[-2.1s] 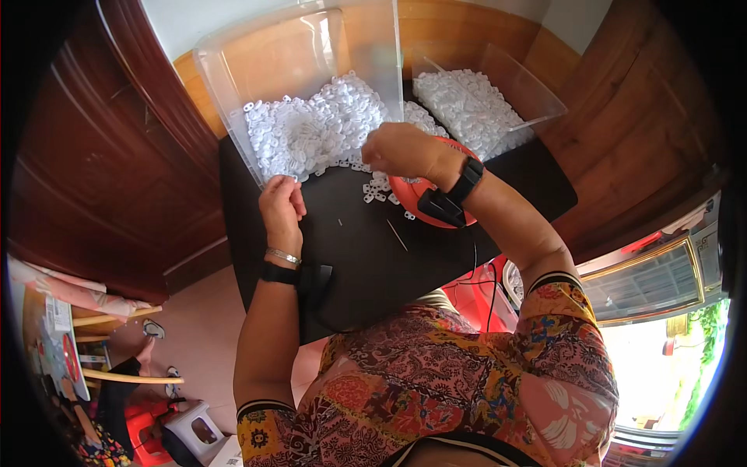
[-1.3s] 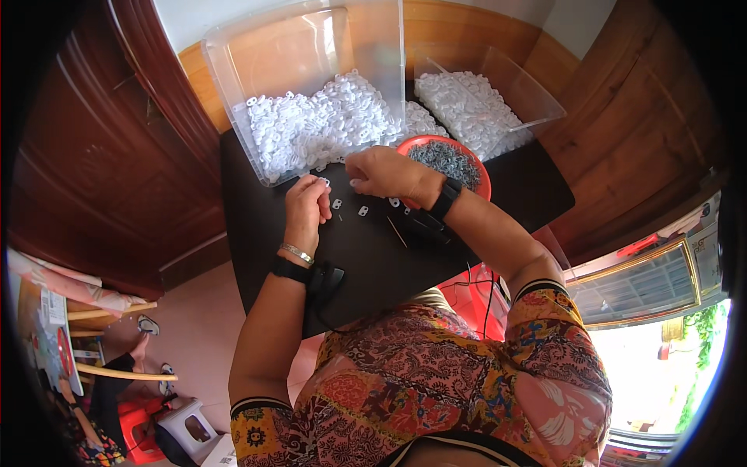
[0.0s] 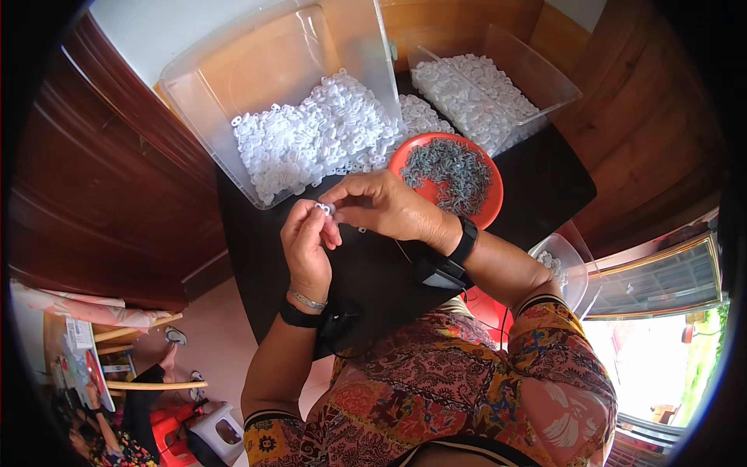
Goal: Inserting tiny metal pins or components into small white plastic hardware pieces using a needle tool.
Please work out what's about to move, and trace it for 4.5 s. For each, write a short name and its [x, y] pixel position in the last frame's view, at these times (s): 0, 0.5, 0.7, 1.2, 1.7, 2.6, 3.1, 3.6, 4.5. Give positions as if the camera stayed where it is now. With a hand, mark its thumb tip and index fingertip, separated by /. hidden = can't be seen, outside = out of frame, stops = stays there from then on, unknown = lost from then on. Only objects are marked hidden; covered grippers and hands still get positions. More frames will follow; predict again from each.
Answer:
white two-hole plastic insert: [322, 208] [323, 208] [326, 208] [333, 210] [293, 198] [258, 196] [263, 193] [263, 191] [277, 191]
white rounded plastic housing: [330, 208] [332, 203] [339, 194] [335, 198] [341, 192] hidden hidden hidden hidden
left hand: [315, 207]/[327, 218] [313, 209]/[324, 220] [317, 206]/[327, 215] [328, 207]/[334, 222] [286, 198]/[296, 205] [253, 195]/[259, 202] [255, 194]/[263, 202] [260, 193]/[268, 198] [273, 190]/[281, 197]
right hand: [340, 215]/[326, 207] [337, 209]/[333, 200] [342, 193]/[337, 188] [342, 200]/[336, 193] [343, 194]/[335, 189] [339, 171]/[342, 191] [354, 236]/[356, 231] [344, 210]/[348, 206] [342, 205]/[344, 202]

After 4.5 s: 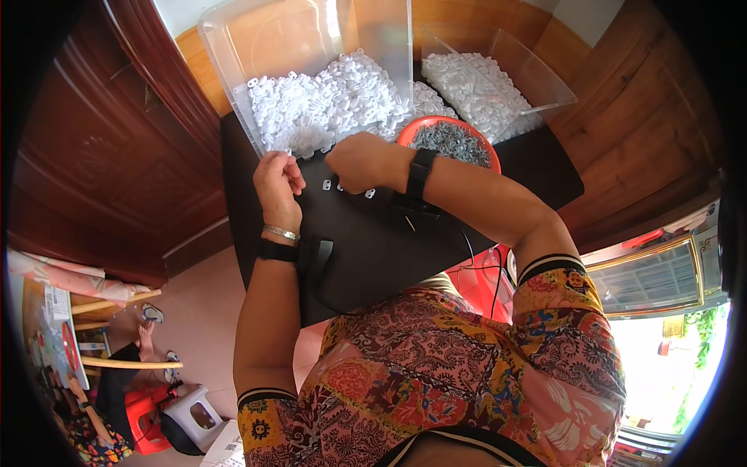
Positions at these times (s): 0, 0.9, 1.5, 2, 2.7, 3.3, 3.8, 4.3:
white two-hole plastic insert: [287, 153] [339, 170] [342, 172] [346, 176] [325, 163] [327, 163] [327, 163] [321, 160]
tiny metal spring: hidden [347, 159] [348, 162] [340, 158] [330, 153] [331, 152] [332, 153] [326, 150]
left hand: [283, 152]/[290, 159] [331, 167]/[336, 181] [338, 169]/[338, 184] [342, 168]/[344, 185] [318, 162]/[327, 174] [320, 161]/[328, 173] [318, 161]/[327, 172] [312, 159]/[322, 170]
right hand: [348, 174]/[350, 172] [350, 157]/[348, 163] [351, 167]/[352, 169] [353, 167]/[355, 168] [351, 179]/[334, 170] [343, 161]/[331, 162] [342, 166]/[330, 164] [345, 170]/[333, 158]

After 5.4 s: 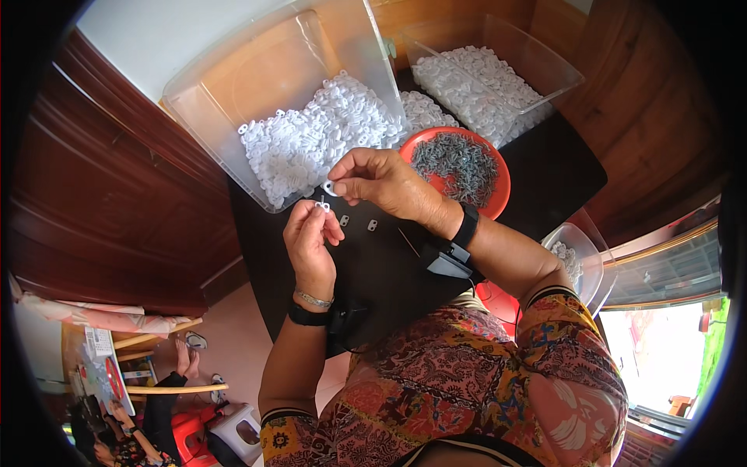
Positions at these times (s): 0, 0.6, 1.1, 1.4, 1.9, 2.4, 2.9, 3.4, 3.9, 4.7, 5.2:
white two-hole plastic insert: [323, 207] [329, 208] [331, 207] [329, 209] [325, 206] [329, 233] [359, 310] [360, 321] [362, 310] hidden hidden
white rounded plastic housing: [330, 188] [331, 191] [329, 197] [326, 202] [324, 200] [327, 220] [358, 304] [359, 316] [361, 307] hidden hidden
left hand: [312, 206]/[324, 213] [322, 206]/[330, 217] [324, 206]/[332, 218] [322, 205]/[332, 217] [319, 204]/[329, 214] [326, 240]/[320, 225] [364, 316]/[350, 288] [361, 329]/[350, 305] [356, 319]/[358, 304] [344, 316]/[343, 313] [357, 306]/[354, 304]
right hand: [338, 189]/[327, 179] [337, 190]/[330, 186] [337, 197]/[330, 192] [334, 206]/[329, 198] [333, 218]/[324, 198] [346, 246]/[324, 221] [371, 319]/[356, 306] [372, 330]/[354, 317] [371, 317]/[357, 309] [558, 21]/[554, 9] unknown

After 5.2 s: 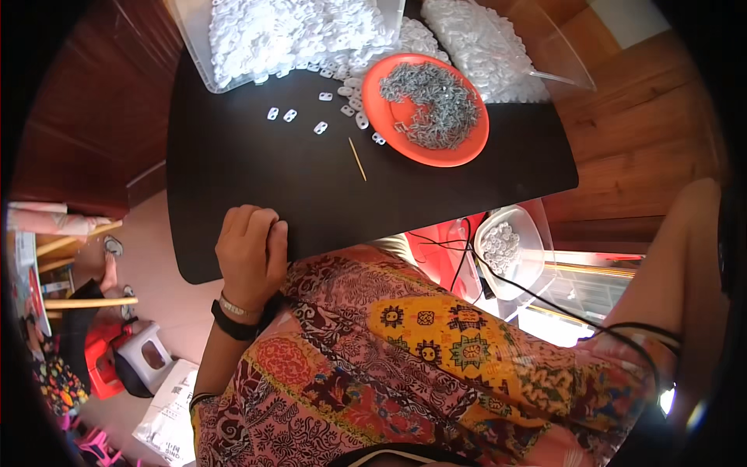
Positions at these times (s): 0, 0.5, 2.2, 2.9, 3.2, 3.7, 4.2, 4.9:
white two-hole plastic insert: [320, 127] [320, 127] [320, 127] [320, 127] [320, 127] [320, 127] [323, 132] [292, 194]
left hand: [278, 222]/[275, 218] [281, 225]/[278, 225] [307, 241]/[294, 243] [306, 242]/[293, 244] unknown

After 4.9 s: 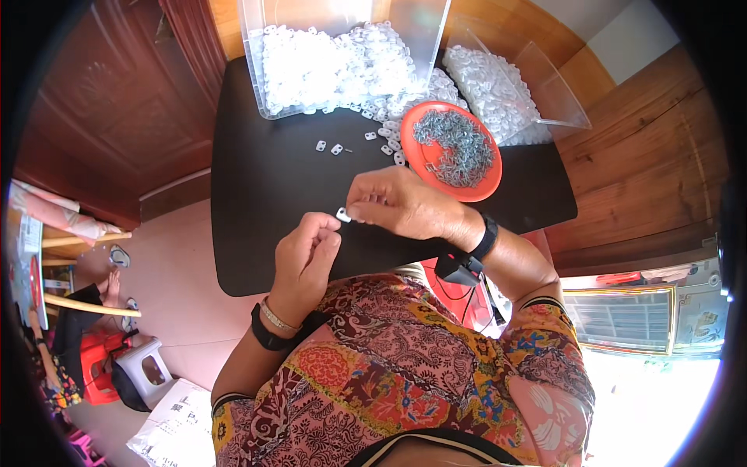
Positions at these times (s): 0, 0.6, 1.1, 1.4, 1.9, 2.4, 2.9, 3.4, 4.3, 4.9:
white two-hole plastic insert: [343, 215] [332, 236] [329, 239] [327, 238] [340, 220] [354, 216] [351, 218] [350, 223] [336, 226] [323, 234]
tiny metal spring: [348, 149] hidden hidden hidden hidden [359, 209] hidden hidden [338, 219] [326, 226]
left hand: [332, 235]/[331, 233] [330, 240]/[329, 247] [324, 242]/[323, 250] [323, 238]/[323, 247] [340, 218]/[339, 230] [355, 213]/[351, 225] [350, 215]/[346, 230] [349, 217]/[346, 232] [337, 222]/[336, 234] [319, 232]/[325, 244]
right hand: [355, 213]/[357, 209] [352, 181]/[350, 176] [357, 144]/[357, 143] [352, 147]/[353, 145] [373, 166]/[363, 162] [368, 196]/[365, 205] [360, 206]/[360, 209] [352, 213]/[357, 212] [369, 230]/[370, 227] [414, 150]/[412, 143]

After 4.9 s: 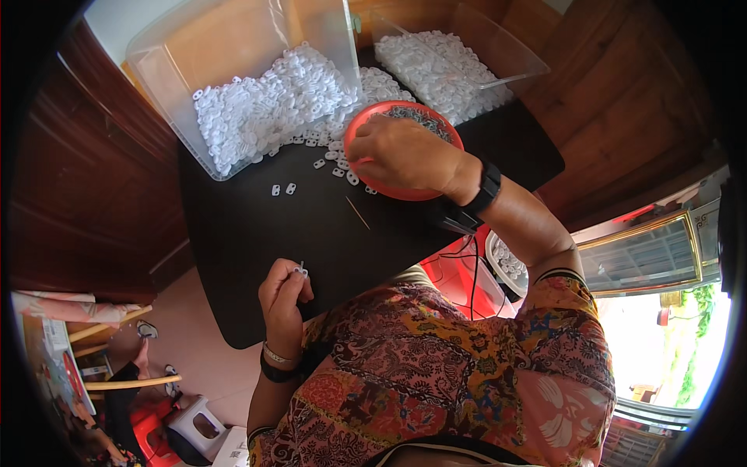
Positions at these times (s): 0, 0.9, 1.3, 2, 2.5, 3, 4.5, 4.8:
white two-hole plastic insert: [301, 272] [311, 277] [314, 277] [315, 277] [313, 277] [307, 266] [317, 255] [318, 254]
tiny metal spring: [302, 264] [313, 269] [316, 270] [317, 269] [315, 269] [307, 257] [318, 248] [318, 249]
white rounded plastic housing: hidden hidden hidden [325, 161] [314, 176] [323, 201] [319, 239] [319, 242]
left hand: [295, 273]/[305, 282] [306, 279]/[312, 286] [308, 279]/[313, 287] [309, 281]/[312, 288] [307, 279]/[311, 288] [303, 267]/[308, 277] [313, 256]/[316, 266] [314, 255]/[316, 267]
right hand: [364, 164]/[360, 156] [343, 171]/[336, 159] [353, 171]/[352, 168] [349, 168]/[355, 165] [327, 176]/[330, 176] [322, 201]/[317, 199] [325, 237]/[320, 233] [325, 241]/[321, 236]

